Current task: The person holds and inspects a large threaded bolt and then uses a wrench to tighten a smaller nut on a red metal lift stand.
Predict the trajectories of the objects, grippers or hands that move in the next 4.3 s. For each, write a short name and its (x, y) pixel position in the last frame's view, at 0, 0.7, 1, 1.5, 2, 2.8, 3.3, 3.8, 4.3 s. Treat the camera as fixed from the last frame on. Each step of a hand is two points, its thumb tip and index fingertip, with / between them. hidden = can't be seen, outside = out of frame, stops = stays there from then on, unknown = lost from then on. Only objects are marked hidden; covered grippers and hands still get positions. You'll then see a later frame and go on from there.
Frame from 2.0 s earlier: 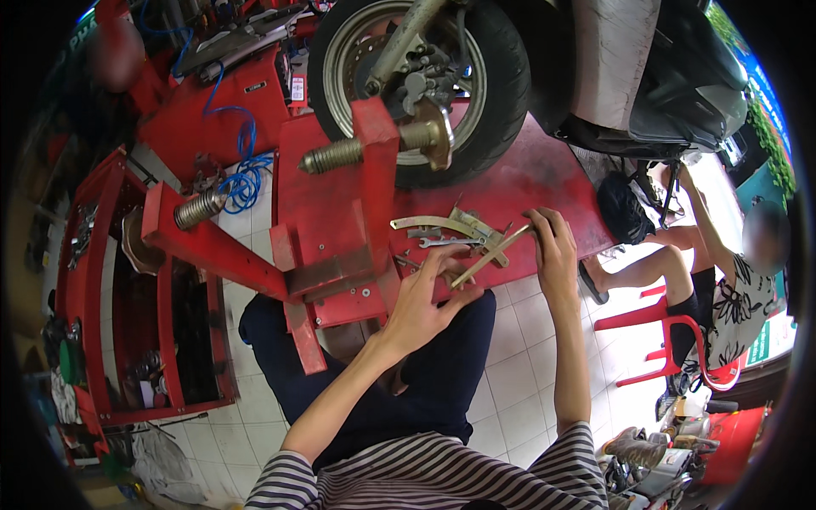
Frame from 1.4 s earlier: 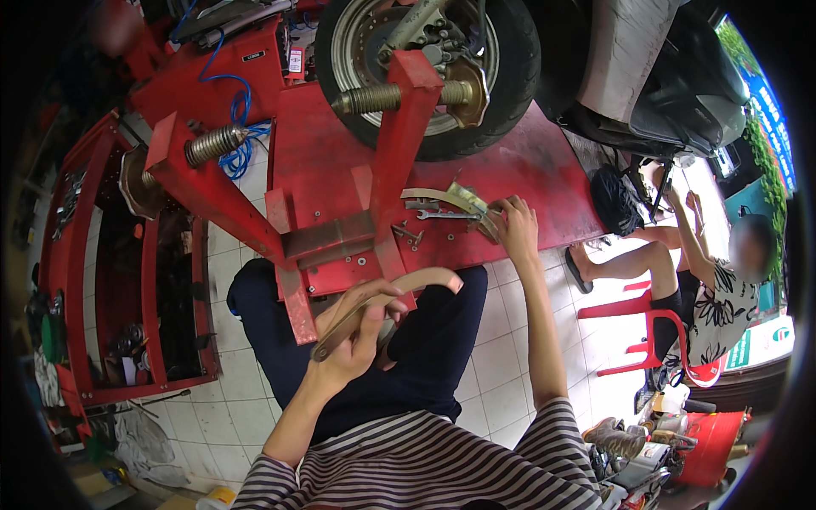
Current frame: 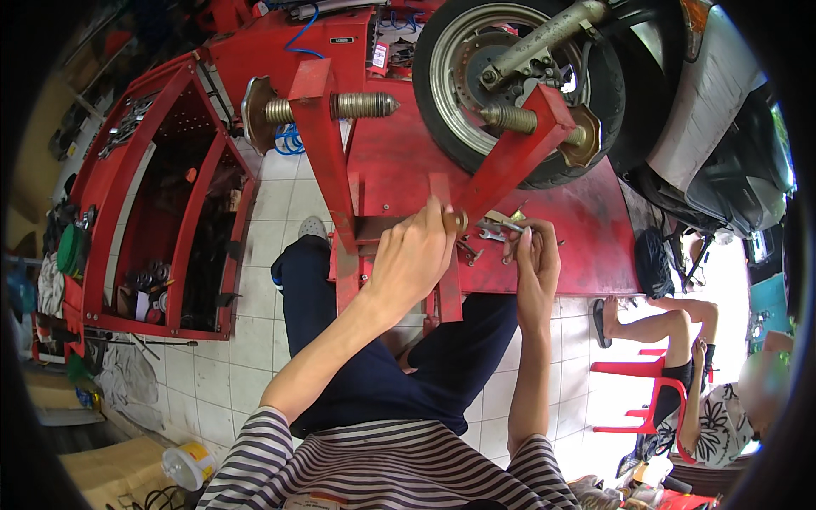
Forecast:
curved flat metal strip: (456, 224) (434, 298) (437, 292) (446, 288) (433, 299) (435, 296) (439, 301) (448, 301) (451, 298)
small steel bolt: (513, 227) (514, 197) (503, 193) (490, 190) (483, 191) (471, 192) stops
left hand: (448, 218)/(436, 217) (462, 228)/(450, 235) (463, 225)/(445, 242) (467, 224)/(450, 244) (454, 232)/(449, 246) (460, 220)/(451, 226) (466, 229)/(451, 235) (468, 247)/(462, 228) (460, 247)/(459, 199)
right hand: (526, 230)/(518, 224) (518, 196)/(510, 192) (509, 192)/(501, 188) (494, 189)/(487, 184) (500, 192)/(497, 195) (512, 210)/(496, 206) (510, 208)/(497, 220) (471, 206)/(492, 212) (473, 209)/(498, 211)

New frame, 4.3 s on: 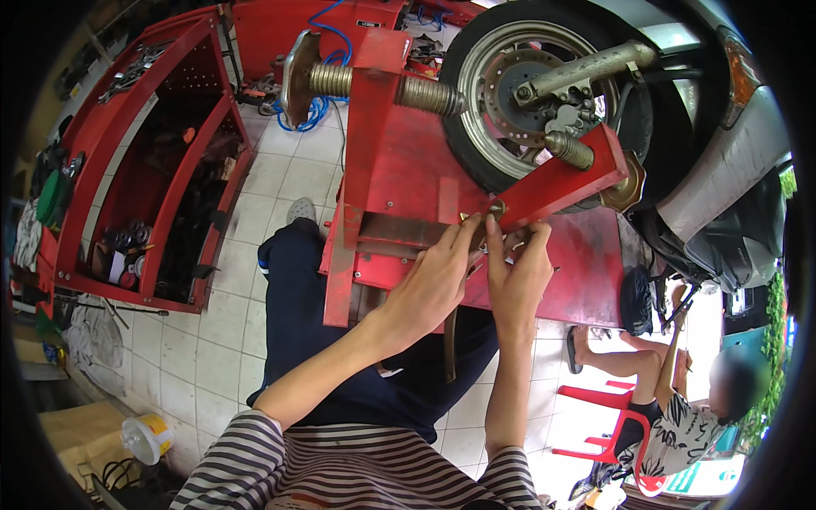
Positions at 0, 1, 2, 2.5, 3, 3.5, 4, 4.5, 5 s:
curved flat metal strip: (451, 312) (461, 297) (456, 293) (456, 289) (456, 290) (449, 306) (445, 309) (451, 303) (453, 302)
left hand: (468, 260)/(476, 212) (471, 252)/(487, 214) (477, 240)/(480, 207) (478, 242)/(482, 211) (476, 242)/(487, 206) (470, 252)/(483, 225) (468, 253)/(482, 227) (475, 240)/(483, 220) (478, 242)/(482, 224)
right hand: (488, 225)/(513, 231) (492, 234)/(517, 218) (502, 279)/(510, 277) (500, 280)/(509, 279) (503, 264)/(524, 257) (488, 204)/(521, 200) (491, 204)/(523, 203) (486, 200)/(563, 190) (483, 203)/(544, 162)

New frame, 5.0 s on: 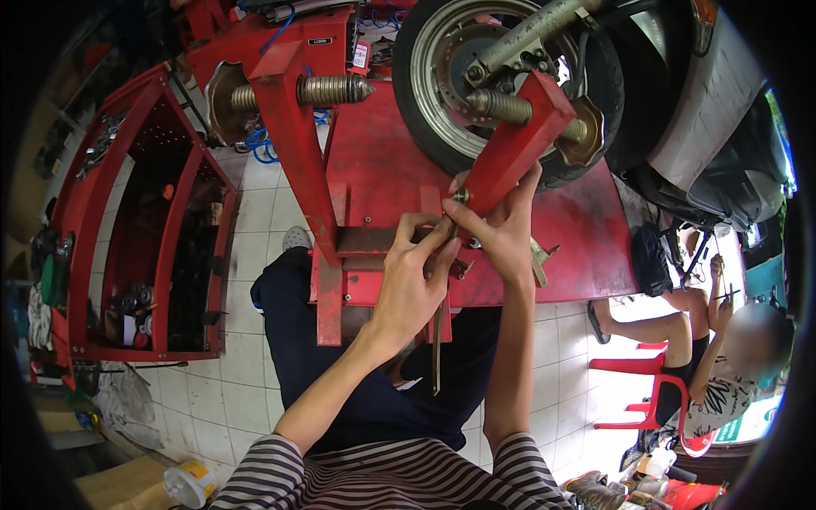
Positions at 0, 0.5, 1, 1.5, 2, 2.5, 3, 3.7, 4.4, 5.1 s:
left hand: (454, 245)/(455, 224) (450, 245)/(453, 224) (454, 241)/(454, 209) (454, 243)/(451, 206) (454, 243)/(451, 207) (456, 243)/(454, 205) (455, 243)/(454, 209) (454, 241)/(457, 204) (453, 242)/(447, 207) (456, 243)/(455, 209)
right hand: (448, 203)/(508, 142) (449, 210)/(504, 146) (538, 269)/(544, 261) (473, 281)/(477, 276) (466, 281)/(475, 275) (467, 283)/(476, 276) (485, 281)/(490, 276) (482, 262)/(489, 256) (483, 279)/(487, 275) (485, 273)/(493, 263)

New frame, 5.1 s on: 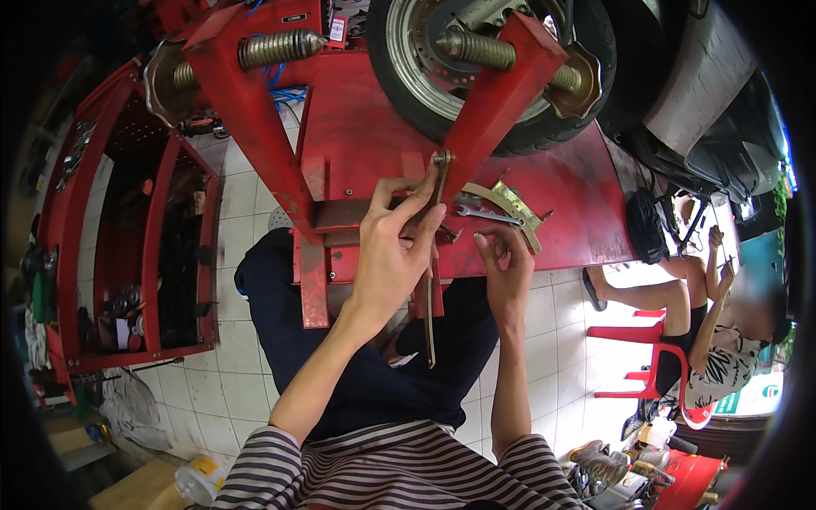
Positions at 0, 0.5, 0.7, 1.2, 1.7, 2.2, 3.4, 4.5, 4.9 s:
curved flat metal strip: (430, 272) (428, 276) (427, 285) (428, 291) (425, 286) (424, 283) (413, 280) (427, 277) (427, 275)
small steel nut: (479, 236) (442, 177) (439, 161) hidden hidden hidden hidden (438, 159) (438, 159)
left hand: (442, 211)/(439, 174) (442, 209)/(441, 168) (444, 209)/(445, 173) (448, 210)/(447, 181) (441, 209)/(440, 192) (437, 210)/(441, 193) (413, 211)/(414, 193) (440, 210)/(436, 171) (435, 209)/(437, 172)
right hand: (476, 242)/(483, 230) (471, 207)/(467, 172) (467, 180)/(462, 150) (464, 171)/(459, 150) (447, 175)/(448, 155) (438, 171)/(439, 146) (405, 168)/(411, 132) (490, 198)/(527, 160) (445, 192)/(496, 157)

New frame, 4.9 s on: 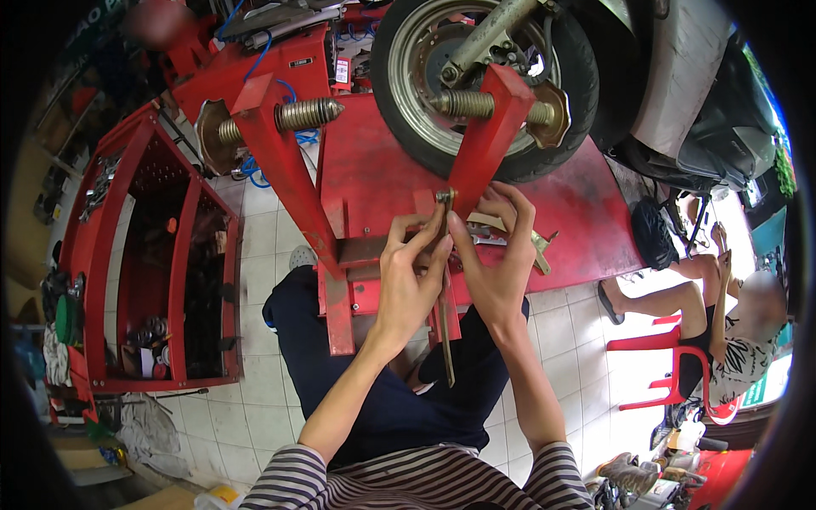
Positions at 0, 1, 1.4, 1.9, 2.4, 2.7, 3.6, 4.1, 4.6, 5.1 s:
silver combination wrench: (488, 240) (488, 240) (488, 240) (488, 240) (488, 240) (488, 240) (493, 260) (479, 243) (453, 259) (463, 254)
small steel nut: (441, 196) (443, 196) (444, 194) (444, 197) (444, 196) (444, 196) (444, 196) (452, 202) (462, 203) (454, 201)
right hand: (452, 224)/(495, 188) (436, 198)/(486, 176) (438, 197)/(490, 174) (439, 207)/(487, 179) (506, 246)/(505, 229) (509, 243)/(504, 229) (506, 275)/(510, 264) (474, 262)/(490, 262) (439, 297)/(450, 289) (456, 279)/(448, 271)

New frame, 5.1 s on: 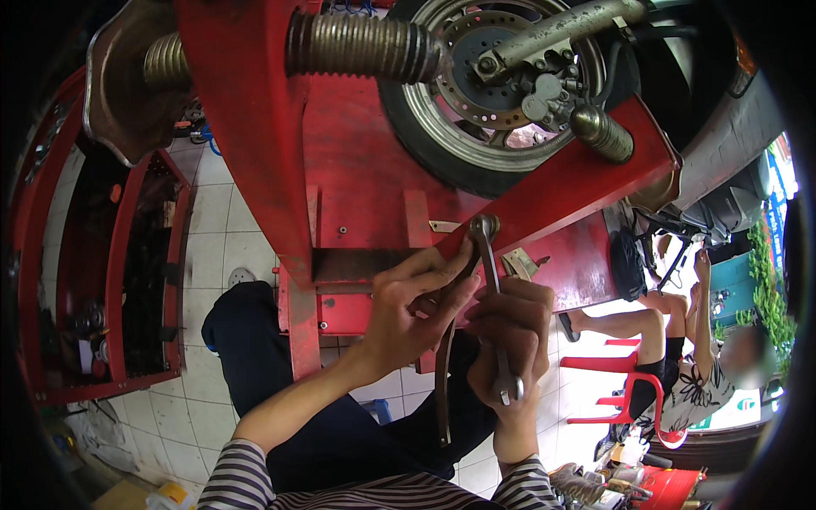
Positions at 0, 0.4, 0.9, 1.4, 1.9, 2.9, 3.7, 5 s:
curved flat metal strip: (446, 337) (443, 338) (437, 363) (440, 331) (442, 328) (446, 323) (445, 319) (444, 326)
silver combination wrench: (496, 303) (486, 295) (460, 293) (556, 304) (519, 237) (526, 235) (508, 274) (508, 274)
left hand: (472, 283)/(477, 238) (469, 283)/(475, 234) (453, 289)/(468, 237) (462, 281)/(463, 236) (454, 280)/(456, 249) (453, 275)/(456, 235) (458, 270)/(450, 232) (457, 277)/(462, 231)
right hand: (476, 328)/(476, 324) (451, 346)/(456, 310) (438, 347)/(413, 315) (586, 294)/(596, 275) (459, 251)/(474, 187) (477, 245)/(503, 189) (496, 238)/(505, 233) (460, 236)/(513, 185)

